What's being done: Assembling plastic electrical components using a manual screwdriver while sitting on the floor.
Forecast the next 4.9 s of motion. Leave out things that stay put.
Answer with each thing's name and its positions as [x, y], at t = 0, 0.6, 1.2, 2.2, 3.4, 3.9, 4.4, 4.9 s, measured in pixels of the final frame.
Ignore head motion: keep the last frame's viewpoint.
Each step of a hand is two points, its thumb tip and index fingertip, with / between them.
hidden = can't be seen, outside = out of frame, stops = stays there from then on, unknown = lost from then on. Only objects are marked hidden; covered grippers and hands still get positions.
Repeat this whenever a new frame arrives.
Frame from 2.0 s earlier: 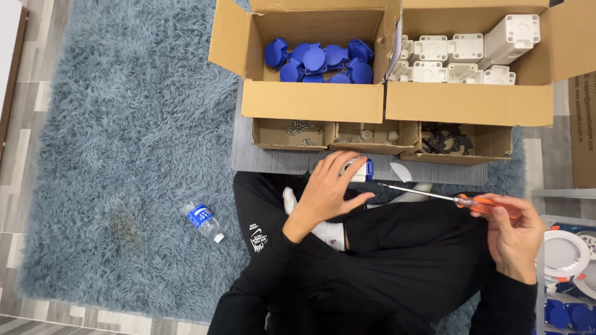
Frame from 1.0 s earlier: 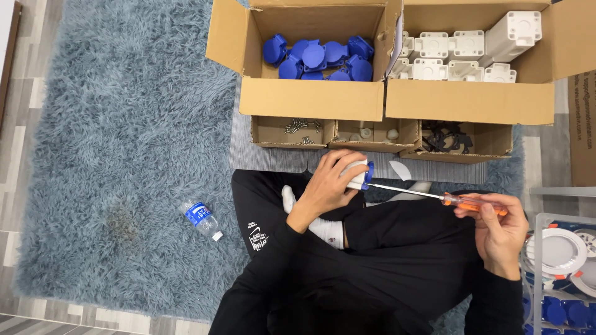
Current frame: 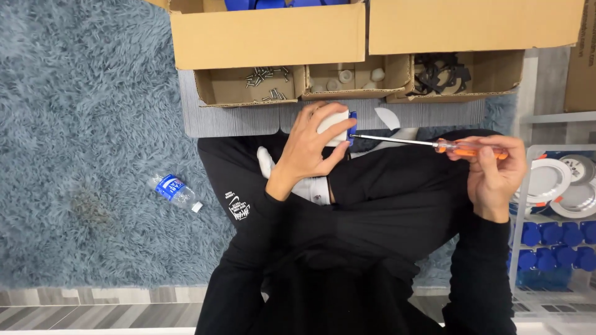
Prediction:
orange-handled screwdriver: [436, 144] [428, 142] [420, 147] [426, 141] stops
right hand: [485, 148]/[490, 142] [474, 140]/[463, 143] [461, 141]/[445, 136] [454, 157]/[458, 143] [455, 148]/[445, 135] [450, 155]/[449, 138] [449, 157]/[455, 143] [455, 149]/[455, 139]

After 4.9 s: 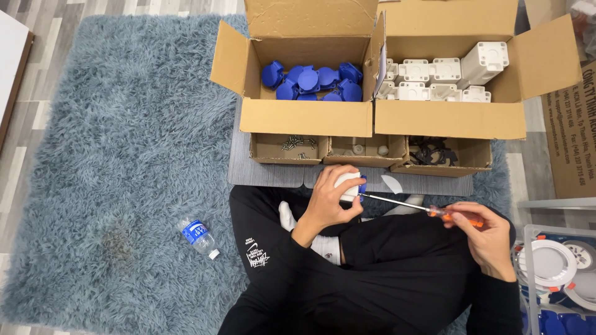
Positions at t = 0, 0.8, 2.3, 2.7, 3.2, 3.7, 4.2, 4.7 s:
orange-handled screwdriver: [428, 210] [431, 209] [447, 215] [453, 215] [450, 212] [450, 214] [448, 212] [443, 217]
left hand: [357, 199]/[363, 181] [358, 199]/[363, 181] [328, 165]/[329, 161] [314, 154]/[312, 140] [362, 204]/[357, 172] [357, 200]/[360, 168] [355, 192]/[365, 184] [366, 195]/[365, 179]
right hand: [455, 217]/[455, 209] [456, 221]/[457, 212] [476, 227]/[474, 219] [481, 227]/[479, 219] [481, 228]/[478, 216] [486, 224]/[480, 216] [486, 222]/[482, 214] [479, 224]/[478, 217]

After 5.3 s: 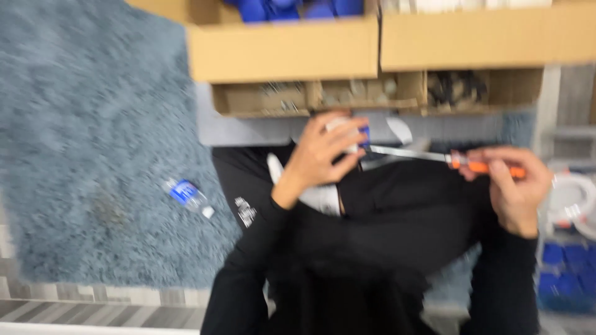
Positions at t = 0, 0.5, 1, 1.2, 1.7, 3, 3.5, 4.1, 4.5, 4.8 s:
orange-handled screwdriver: [448, 158] [440, 157] [438, 160] [439, 159] [438, 159] [431, 159] [435, 153] stops
right hand: [494, 163]/[491, 156] [475, 169]/[471, 155] [485, 154]/[465, 156] [476, 167]/[475, 151] [478, 158]/[474, 146] [466, 152]/[459, 148] [459, 169]/[472, 149] [467, 167]/[475, 147] [469, 166]/[473, 149] [474, 151]/[465, 149]

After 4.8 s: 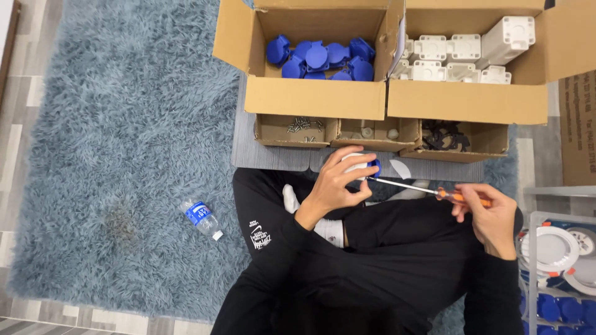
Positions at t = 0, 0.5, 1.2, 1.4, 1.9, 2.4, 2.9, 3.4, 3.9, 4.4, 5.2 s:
orange-handled screwdriver: [437, 193] [434, 193] [434, 195] [436, 193] [441, 199] [445, 199] [455, 201] [467, 205] [471, 204] [469, 195] [454, 195]
left hand: [364, 180]/[375, 169] [363, 180]/[376, 169] [363, 181]/[375, 169] [364, 181]/[375, 170] [366, 180]/[375, 169] [372, 180]/[379, 172] [372, 180]/[377, 174] [318, 140]/[318, 137] [333, 153]/[326, 155] [371, 182]/[358, 147] [366, 181]/[369, 169]
right hand: [466, 189]/[459, 188] [467, 191]/[456, 191] [463, 195]/[458, 192] [461, 204]/[463, 195] [467, 206]/[466, 197] [471, 209]/[471, 199] [483, 209]/[483, 203] [496, 210]/[492, 203] [502, 212]/[494, 204] [499, 210]/[494, 197] [492, 205]/[489, 197]

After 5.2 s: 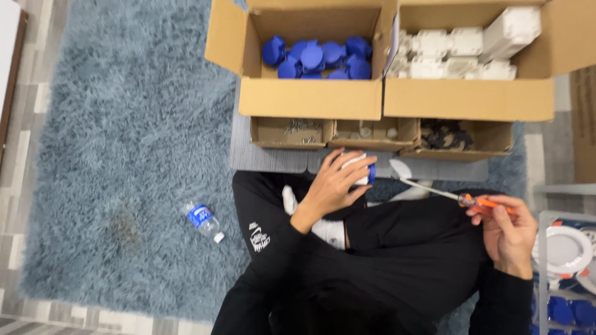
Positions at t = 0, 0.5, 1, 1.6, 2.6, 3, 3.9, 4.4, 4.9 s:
orange-handled screwdriver: [459, 198] [446, 201] [447, 196] [443, 198] [441, 200] [449, 198] [440, 201] [440, 196] [438, 196]
right hand: [497, 209]/[495, 200] [486, 209]/[486, 203] [486, 202]/[486, 196] [482, 194]/[471, 199] [469, 209]/[471, 196] [481, 209]/[485, 202] [477, 192]/[462, 198] [465, 213]/[470, 194] [464, 210]/[471, 197]

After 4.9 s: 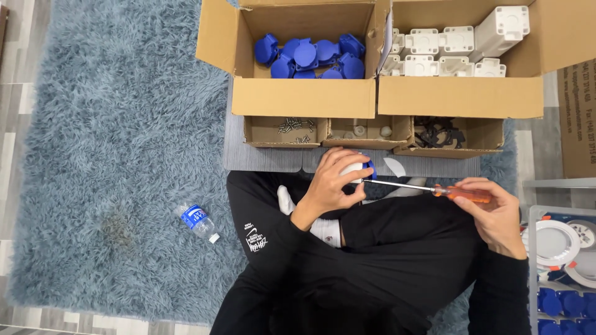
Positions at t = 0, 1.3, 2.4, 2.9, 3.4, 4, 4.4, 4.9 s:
right hand: [459, 203]/[465, 190] [465, 186]/[450, 183] [457, 201]/[461, 188] [459, 199]/[460, 187] [462, 194]/[458, 186] [457, 193]/[457, 187] [457, 205]/[464, 192] [458, 204]/[467, 194]

